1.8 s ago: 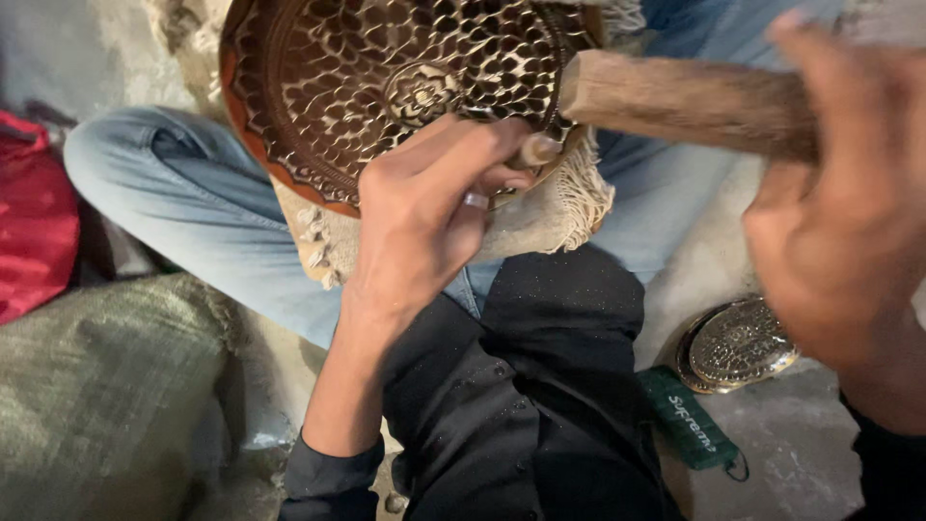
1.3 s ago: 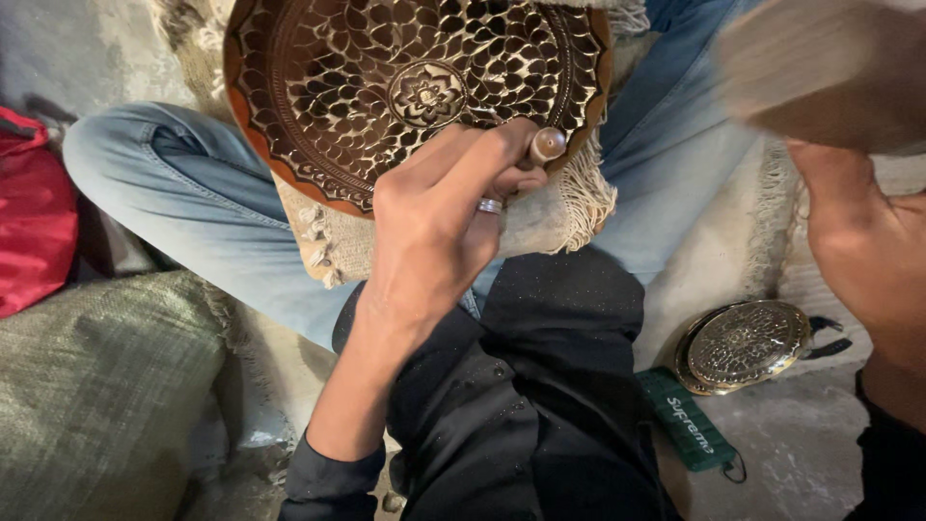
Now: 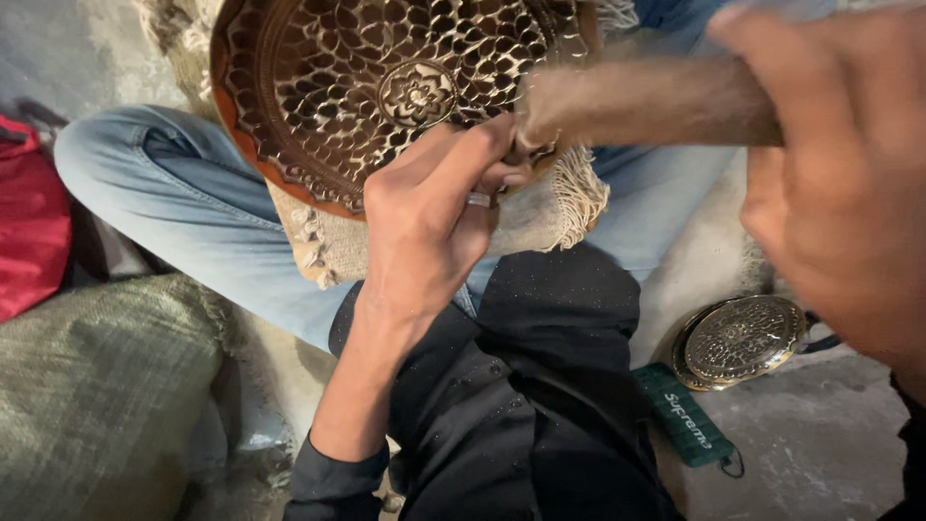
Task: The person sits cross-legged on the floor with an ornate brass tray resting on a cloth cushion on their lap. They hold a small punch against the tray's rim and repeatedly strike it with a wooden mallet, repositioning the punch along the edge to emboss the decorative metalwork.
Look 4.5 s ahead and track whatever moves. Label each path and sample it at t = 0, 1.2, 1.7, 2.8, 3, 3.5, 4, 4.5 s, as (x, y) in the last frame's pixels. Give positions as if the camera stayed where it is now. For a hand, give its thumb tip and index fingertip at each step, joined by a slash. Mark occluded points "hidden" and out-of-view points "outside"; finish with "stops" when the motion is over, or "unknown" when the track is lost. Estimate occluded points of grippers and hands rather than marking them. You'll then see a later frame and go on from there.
small metal punch: (524, 143) (535, 145) (535, 150) (535, 136) (555, 138) (537, 138) (538, 141) (534, 149)
wooden mallet stick with red tape: (673, 101) (711, 105) (682, 115) (851, 154) (829, 138) (790, 71) (760, 72) (713, 105)
left hand: (466, 198)/(508, 129) (478, 192)/(515, 137) (474, 195)/(515, 136) (497, 177)/(530, 124) (491, 185)/(539, 134) (466, 193)/(514, 130) (475, 194)/(517, 133) (475, 198)/(521, 134)
right hand: (774, 148)/(757, 64) (754, 149)/(768, 77) (773, 156)/(790, 86) (771, 161)/(864, 103) (692, 156)/(745, 111) (809, 157)/(837, 108) (878, 155)/(862, 107) (824, 158)/(817, 101)

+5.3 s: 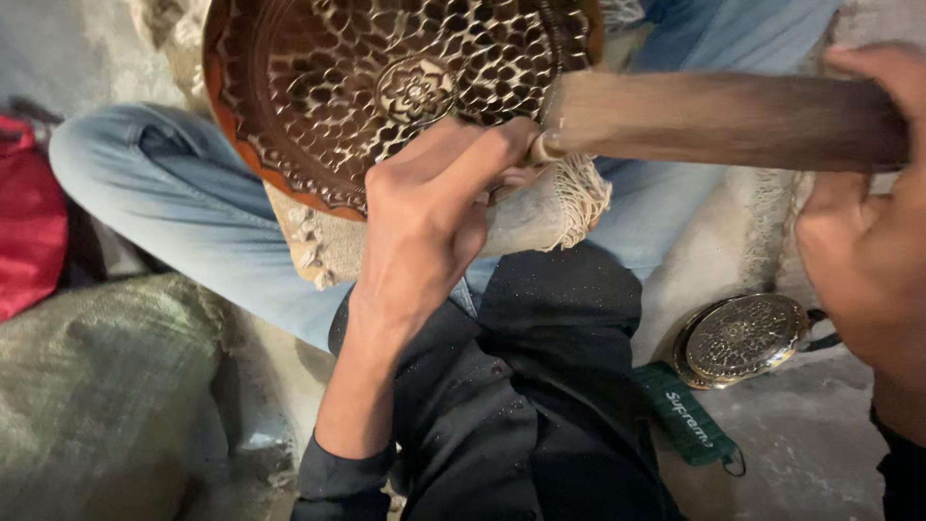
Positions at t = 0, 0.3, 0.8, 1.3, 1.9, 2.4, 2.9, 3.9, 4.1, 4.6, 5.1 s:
small metal punch: (541, 149) (545, 144) (553, 143) (528, 135) (514, 137) (520, 127) (515, 130) (523, 133) (525, 134) (520, 128) (515, 139)
wooden mallet stick with red tape: (731, 119) (872, 81) (890, 75) (920, 90) (732, 87) (887, 69) (716, 90) (713, 107) (708, 106) (889, 90) (717, 90)
left hand: (477, 196)/(526, 136) (481, 190)/(528, 133) (480, 185)/(529, 130) (477, 186)/(514, 117) (473, 183)/(506, 125) (471, 184)/(503, 116) (472, 183)/(500, 123) (470, 185)/(506, 125) (473, 183)/(503, 131) (459, 188)/(493, 126) (484, 174)/(503, 132)
right hand: (818, 169)/(835, 114) (814, 162)/(835, 109) (827, 161)/(853, 120) (860, 133)/(874, 117) (840, 159)/(852, 131) (854, 144)/(844, 108) (832, 152)/(839, 123) (808, 157)/(836, 162) (797, 160)/(830, 172) (818, 158)/(840, 180) (836, 152)/(858, 109)

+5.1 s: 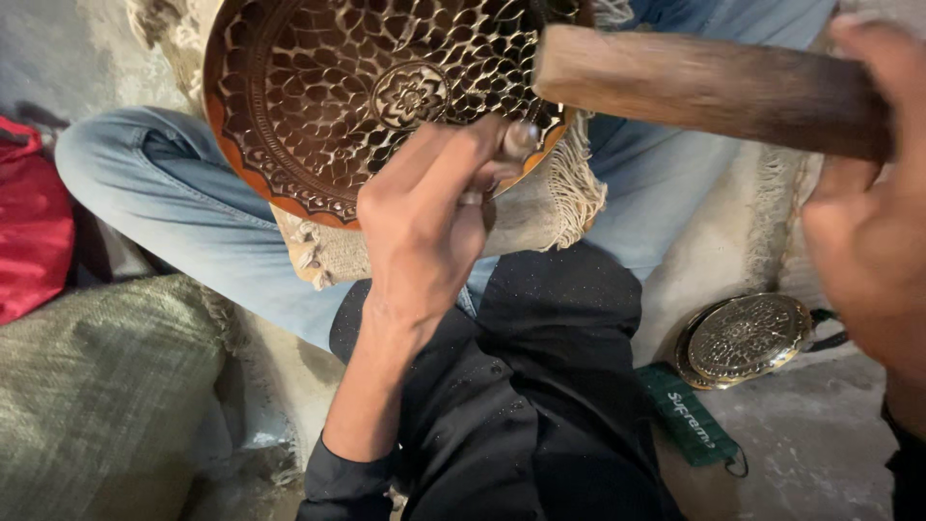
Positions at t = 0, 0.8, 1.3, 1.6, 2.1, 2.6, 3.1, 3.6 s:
small metal punch: (518, 140) (113, 50) outside outside outside (349, 11) outside outside
wooden mallet stick with red tape: (721, 90) (745, 97) (779, 67) stops
left hand: (487, 176)/(506, 133) (189, 66)/(136, 50) (291, 19)/outside (314, 22)/outside (331, 37)/outside (343, 57)/outside (342, 18)/outside outside
right hand: (842, 152)/(864, 108) (675, 167)/(758, 116) (661, 80)/(682, 47) (620, 52)/(669, 22) (636, 67)/(693, 26) (654, 19)/outside outside outside

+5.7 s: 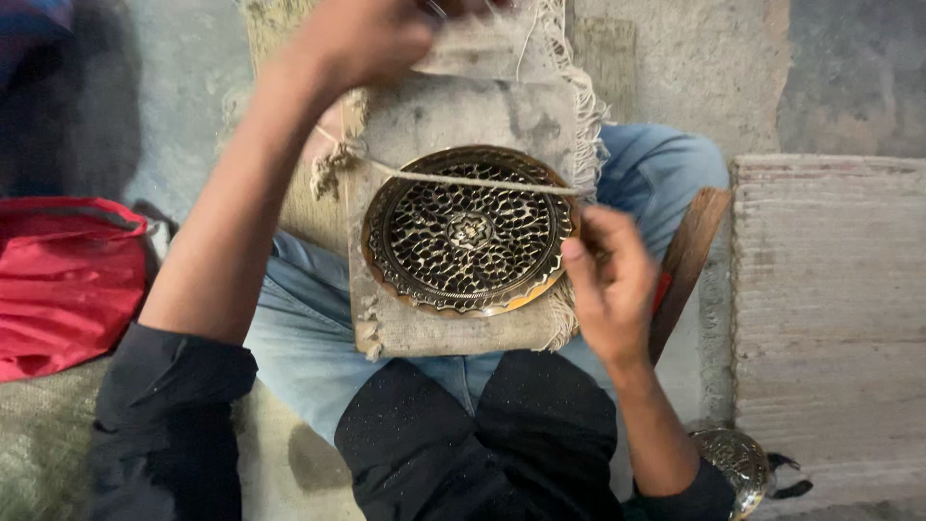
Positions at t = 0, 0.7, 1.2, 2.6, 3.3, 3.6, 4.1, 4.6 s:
small metal punch: hidden (540, 52) (495, 31) (314, 267) (535, 310) stops
wooden mallet stick with red tape: (683, 272) (683, 272) (683, 272) (683, 272) (766, 309) (659, 348) (622, 329) (691, 332)
left hand: (433, 13)/(455, 13) (521, 87)/(542, 73) (470, 72)/(501, 45) (354, 263)/(334, 237) (482, 320)/(538, 300) (484, 313)/(541, 297) (486, 310)/(539, 294) (479, 310)/(532, 295)
right hand: (570, 241)/(580, 219) (584, 243)/(588, 222) (577, 256)/(581, 229) (679, 267)/(724, 249) (660, 361)/(728, 321) (639, 353)/(675, 316) (635, 342)/(671, 313) (626, 342)/(660, 318)

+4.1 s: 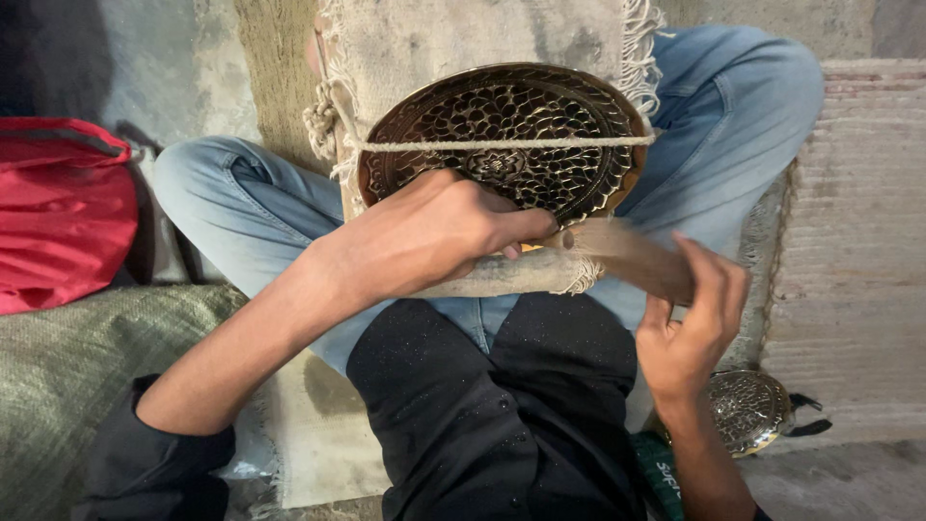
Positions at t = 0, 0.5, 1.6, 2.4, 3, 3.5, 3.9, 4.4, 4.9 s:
small metal punch: (557, 239) (554, 241) (542, 248) (545, 247) (535, 236) stops
wooden mallet stick with red tape: (639, 260) (711, 264) (644, 269) (677, 280) (737, 253) (657, 255) (680, 253) (633, 253) (628, 251)
left hand: (501, 239)/(556, 224) (494, 239)/(548, 224) (487, 251)/(538, 237) (489, 253)/(537, 234) (461, 252)/(518, 225) (461, 252)/(518, 225) (463, 249)/(522, 217) (473, 251)/(524, 226) (471, 246)/(516, 229)
right hand: (652, 273)/(692, 244) (642, 273)/(681, 249) (634, 281)/(657, 264) (645, 279)/(710, 261) (664, 277)/(719, 241) (656, 269)/(689, 227) (654, 271)/(681, 231) (652, 270)/(678, 223) (642, 265)/(669, 259)

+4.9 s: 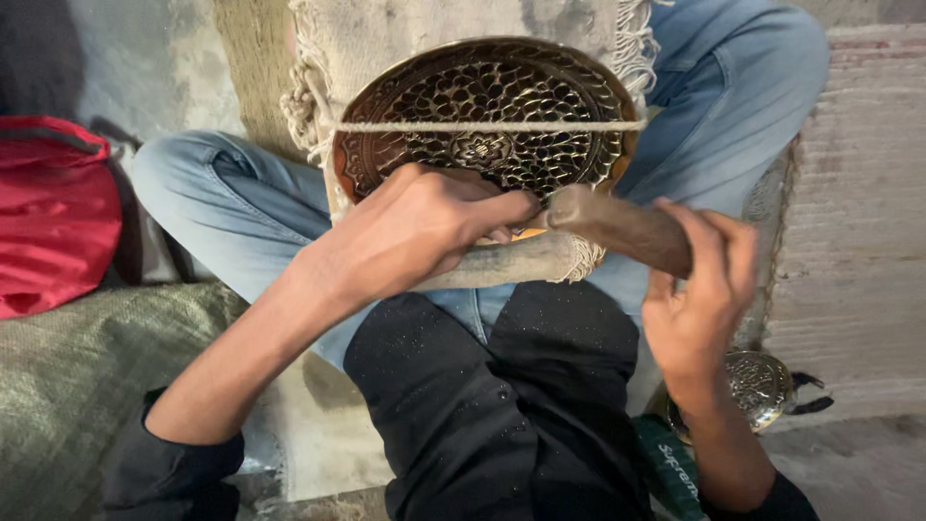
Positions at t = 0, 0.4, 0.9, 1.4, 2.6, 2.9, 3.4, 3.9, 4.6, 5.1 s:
wooden mallet stick with red tape: (629, 230) (632, 230) (651, 241) (727, 228) (730, 219) (645, 232) (633, 233) (718, 237) (712, 221) (642, 221)
left hand: (471, 230)/(516, 211) (463, 237)/(519, 216) stops
right hand: (644, 244)/(671, 237) (653, 262)/(677, 215) (659, 252)/(702, 216) (669, 245)/(763, 197) (646, 246)/(686, 201) (652, 253)/(693, 205) (654, 251)/(688, 208) (661, 246)/(740, 201) (677, 225)/(750, 185) (672, 244)/(698, 181)

